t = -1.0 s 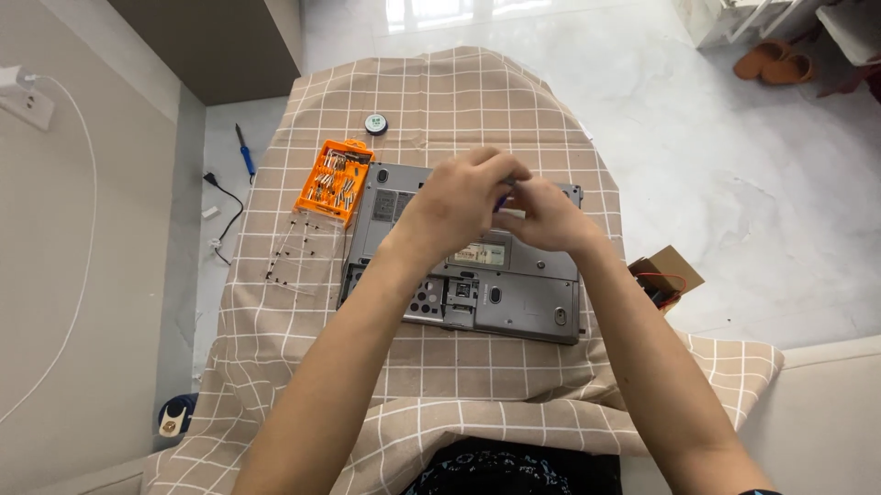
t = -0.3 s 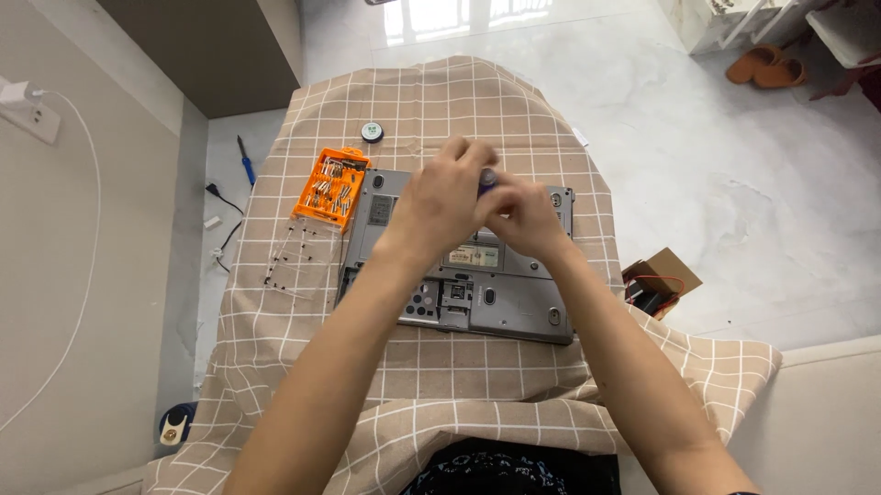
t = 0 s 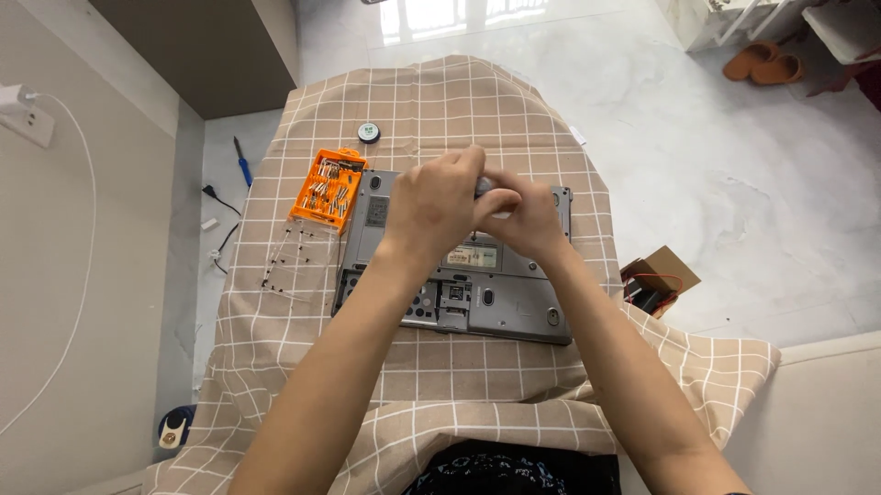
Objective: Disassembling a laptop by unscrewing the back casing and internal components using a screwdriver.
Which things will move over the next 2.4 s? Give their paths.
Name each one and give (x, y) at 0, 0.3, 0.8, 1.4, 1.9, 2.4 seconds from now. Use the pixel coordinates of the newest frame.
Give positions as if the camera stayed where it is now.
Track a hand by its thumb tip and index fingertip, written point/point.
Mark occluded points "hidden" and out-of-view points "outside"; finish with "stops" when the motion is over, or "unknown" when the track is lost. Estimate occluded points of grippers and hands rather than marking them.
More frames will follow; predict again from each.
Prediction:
blue-handled screwdriver: (480, 194) (479, 200) (476, 192) (494, 202) (488, 198) (387, 204)
left hand: (499, 192)/(476, 181) (487, 201)/(495, 186) (501, 190)/(476, 181) (509, 211)/(495, 180) (501, 205)/(485, 174) (377, 178)/(362, 169)
right hand: (469, 216)/(471, 185) (473, 230)/(468, 204) (471, 230)/(472, 211) (473, 228)/(480, 218) (493, 223)/(481, 219) (462, 272)/(470, 232)

